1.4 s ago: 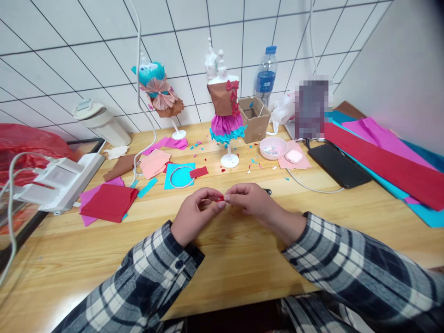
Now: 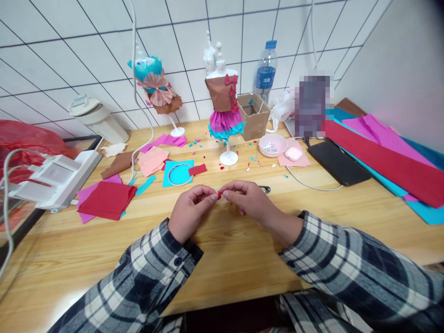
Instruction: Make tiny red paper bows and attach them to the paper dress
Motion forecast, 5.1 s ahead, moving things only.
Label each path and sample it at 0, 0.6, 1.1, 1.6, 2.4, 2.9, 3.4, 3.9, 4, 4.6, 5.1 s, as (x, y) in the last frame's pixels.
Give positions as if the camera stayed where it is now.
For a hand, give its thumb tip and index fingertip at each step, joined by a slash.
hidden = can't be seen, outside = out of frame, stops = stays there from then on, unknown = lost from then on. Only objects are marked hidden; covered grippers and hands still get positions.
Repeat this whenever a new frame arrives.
left hand: (220, 196)/(217, 198) (221, 197)/(217, 198) (221, 194)/(219, 196) (221, 196)/(220, 193) (222, 196)/(220, 196) (220, 192)/(218, 191) (222, 199)/(219, 200) (222, 204)/(217, 208) (222, 205)/(219, 208) (223, 199)/(220, 201) (221, 201)/(219, 205)
right hand: (223, 194)/(220, 196) (222, 196)/(222, 195) (223, 194)/(222, 194) (221, 199)/(221, 197) (223, 199)/(223, 200) (222, 197)/(225, 199) (226, 195)/(221, 187) (221, 203)/(222, 203) (221, 202)/(222, 202) (221, 195)/(225, 196) (222, 200)/(224, 201)

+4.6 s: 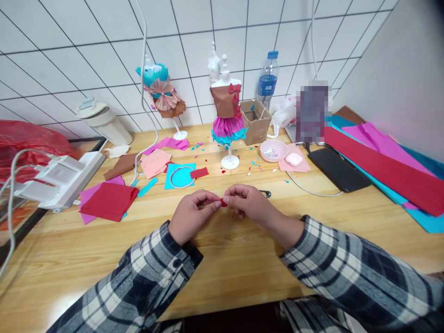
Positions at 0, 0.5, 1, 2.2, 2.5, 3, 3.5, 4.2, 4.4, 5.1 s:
left hand: (225, 203)/(221, 205) (223, 205)/(220, 208) (223, 202)/(222, 203) (222, 202)/(221, 205) (220, 201)/(220, 205) (220, 198)/(220, 198) (223, 202)/(220, 205) (222, 201)/(220, 201) (220, 201)/(219, 204) (217, 198)/(215, 202)
right hand: (223, 199)/(226, 200) (223, 204)/(225, 205) (224, 198)/(226, 199) (222, 200)/(224, 203) (222, 201)/(224, 203) (222, 200)/(225, 202) (223, 198)/(224, 198) (225, 195)/(227, 197) (224, 197)/(222, 194) (225, 191)/(223, 184)

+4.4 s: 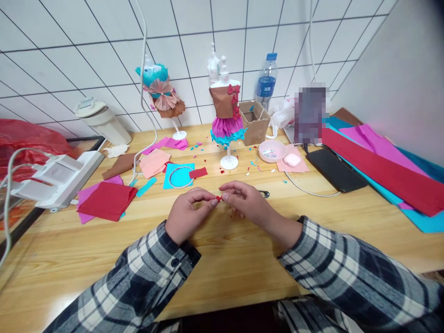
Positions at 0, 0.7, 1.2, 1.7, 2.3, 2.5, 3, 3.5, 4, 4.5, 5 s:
left hand: (219, 201)/(218, 204) (216, 198)/(214, 202) (218, 200)/(219, 193) (219, 199)/(216, 201) (218, 202)/(216, 204) (218, 203)/(218, 203) (218, 200)/(216, 203) (221, 201)/(217, 200) (219, 201)/(217, 203) (211, 200)/(216, 200) (183, 186)/(185, 182)
right hand: (222, 197)/(221, 194) (224, 191)/(222, 184) (222, 201)/(223, 202) (221, 200)/(222, 203) (221, 200)/(219, 195) (222, 199)/(222, 200) (221, 197)/(219, 199) (222, 197)/(221, 199) (223, 197)/(220, 198) (218, 205)/(217, 197) (221, 195)/(222, 197)

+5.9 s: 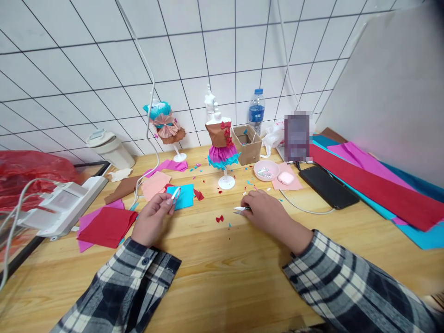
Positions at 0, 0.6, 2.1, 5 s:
thin white tape roll: (175, 195) (207, 212) (216, 220) (178, 199)
small black thread snips: (242, 210) (264, 210) stops
left hand: (174, 199)/(175, 201) (213, 226)/(214, 223) (216, 229)/(218, 230) unknown
right hand: (244, 211)/(244, 209) (226, 220)/(225, 212) (224, 220)/(225, 222) (234, 215)/(228, 204)

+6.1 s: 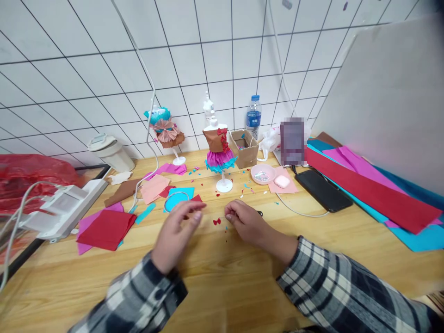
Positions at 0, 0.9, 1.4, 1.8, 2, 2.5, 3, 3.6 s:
small piece of white tape: (226, 216) (218, 212) (221, 213) (218, 221) stops
left hand: (202, 213)/(204, 208) (212, 216)/(218, 218) (218, 227)/(225, 217) (217, 223)/(218, 225) (215, 223)/(216, 226) (214, 224)/(217, 227) (212, 225)/(213, 230) (216, 227)/(218, 227)
right hand: (229, 215)/(227, 218) (225, 219)/(221, 214) (227, 216)/(224, 216) (220, 222)/(218, 225) (220, 223)/(216, 223) (221, 225)/(216, 222) (220, 229)/(213, 226) (222, 225)/(216, 224)

